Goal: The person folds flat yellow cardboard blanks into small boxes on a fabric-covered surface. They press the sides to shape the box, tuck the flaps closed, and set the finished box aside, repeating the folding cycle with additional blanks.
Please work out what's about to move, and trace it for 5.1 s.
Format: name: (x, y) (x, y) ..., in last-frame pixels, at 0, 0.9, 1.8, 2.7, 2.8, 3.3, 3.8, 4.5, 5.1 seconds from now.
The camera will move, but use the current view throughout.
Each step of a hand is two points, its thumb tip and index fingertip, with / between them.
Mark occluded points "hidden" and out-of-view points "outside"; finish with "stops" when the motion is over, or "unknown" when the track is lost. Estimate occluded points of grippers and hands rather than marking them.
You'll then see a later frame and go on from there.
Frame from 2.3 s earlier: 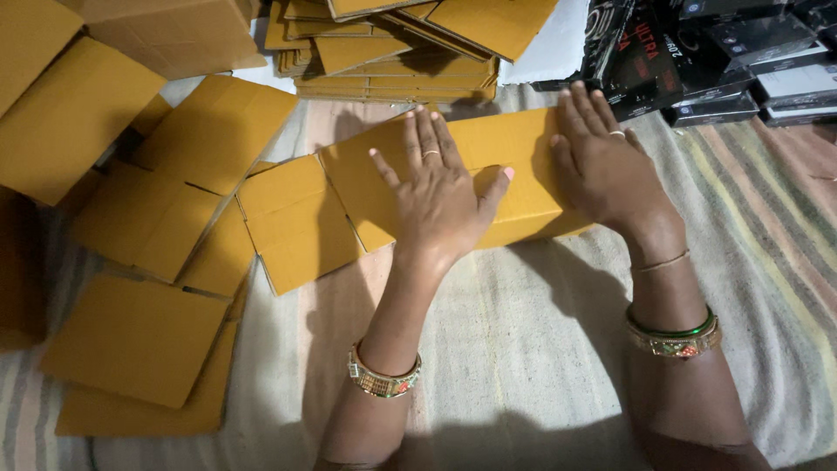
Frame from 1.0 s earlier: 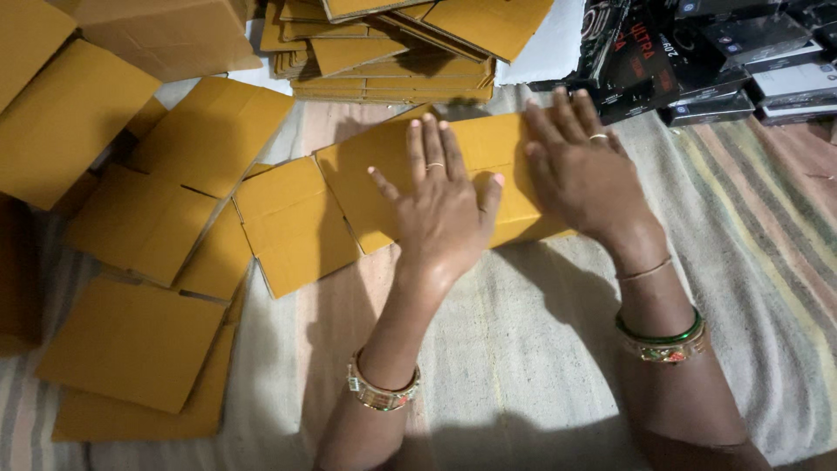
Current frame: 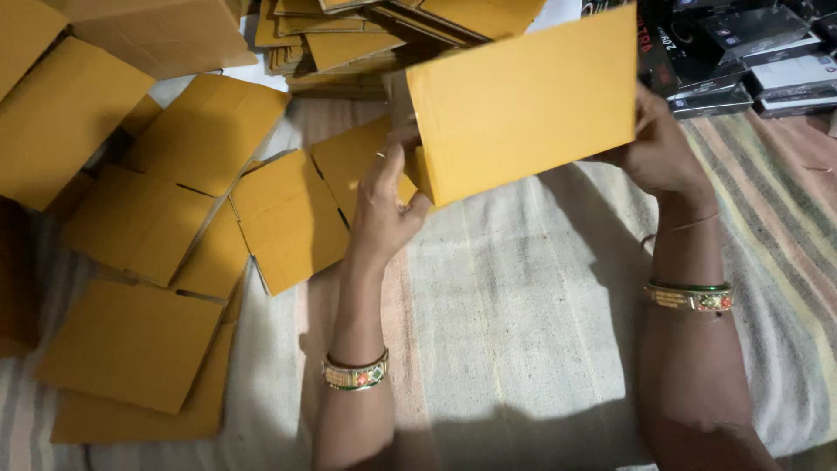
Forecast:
small yellow cardboard box: (521, 107) (486, 181) (478, 185) (489, 199) (485, 201) (489, 191) (493, 161) (481, 159) (449, 182)
left hand: (428, 192)/(406, 136) (435, 247)/(428, 225) (398, 151)/(400, 138) (453, 252)/(450, 180) (451, 245)/(450, 191) (446, 233)/(400, 151) (441, 193)/(390, 122) (454, 162)/(385, 107) (522, 220)/(488, 103)
right hand: (577, 135)/(576, 98) (594, 150)/(571, 169) (524, 144)/(552, 76) (537, 120)/(531, 126) (526, 131)/(544, 124) (531, 125)/(536, 150) (567, 90)/(549, 86) (554, 100)/(540, 82) (515, 117)/(503, 102)

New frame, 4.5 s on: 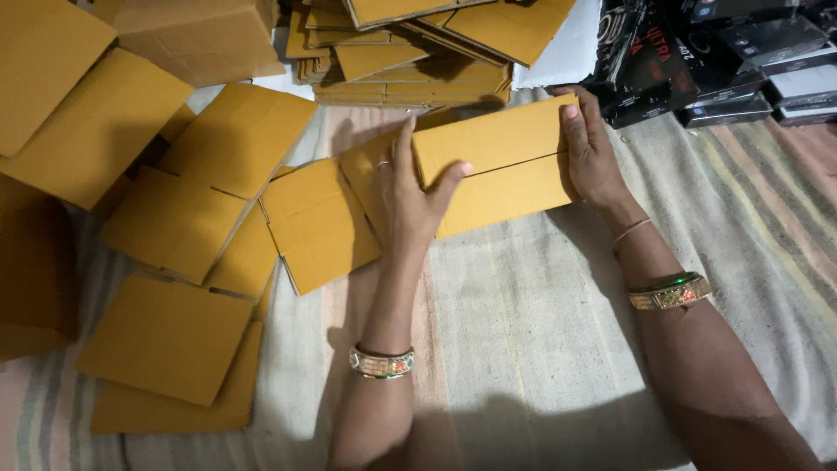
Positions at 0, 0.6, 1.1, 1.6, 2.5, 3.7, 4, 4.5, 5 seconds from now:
small yellow cardboard box: (500, 165) (467, 188) (477, 182) (519, 166) (495, 178) (511, 174) (510, 175) (544, 173) (560, 184)
left hand: (474, 168)/(407, 115) (540, 225)/(508, 111) (502, 242)/(445, 132) (480, 192)/(458, 155) (464, 191)/(443, 163) (468, 201)/(451, 176) (468, 202)/(455, 174) (501, 222)/(481, 169) (495, 231)/(492, 173)
right hand: (572, 108)/(557, 91) (534, 124)/(521, 110) (538, 123)/(523, 116) (597, 103)/(575, 94) (547, 121)/(540, 90) (484, 154)/(479, 129) (496, 143)/(490, 122) (567, 132)/(554, 135) (528, 162)/(540, 173)

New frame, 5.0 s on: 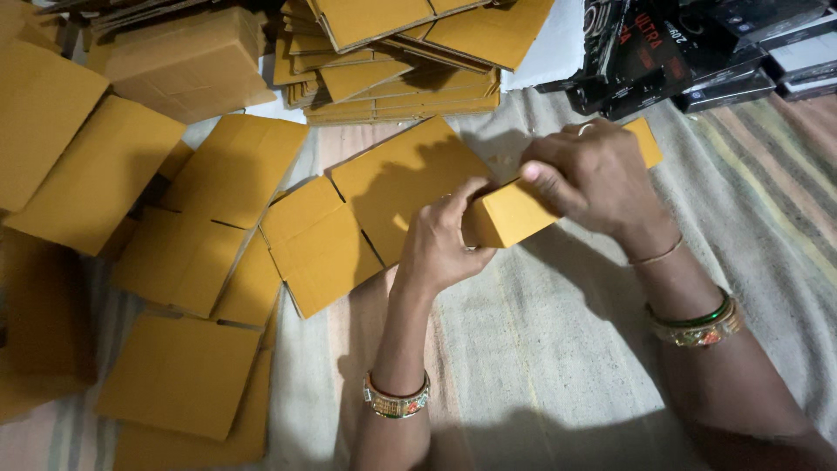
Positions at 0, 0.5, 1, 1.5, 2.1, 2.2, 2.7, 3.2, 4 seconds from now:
small yellow cardboard box: (560, 183) (564, 203) (552, 199) (489, 169) (478, 177) (475, 179) (466, 180) (468, 183) (520, 190)
left hand: (498, 236)/(490, 178) (483, 248)/(488, 189) (481, 240)/(486, 183) (444, 212)/(434, 179) (548, 217)/(488, 108) (557, 216)/(519, 101) (534, 216)/(498, 108) (483, 223)/(426, 140) (467, 234)/(455, 193)
right hand: (524, 166)/(539, 173) (516, 173)/(527, 164) (599, 107)/(582, 118) (569, 119)/(549, 88) (546, 106)/(520, 101) (542, 106)/(517, 94) (529, 109)/(514, 103) (533, 109)/(515, 102) (635, 74)/(558, 102)

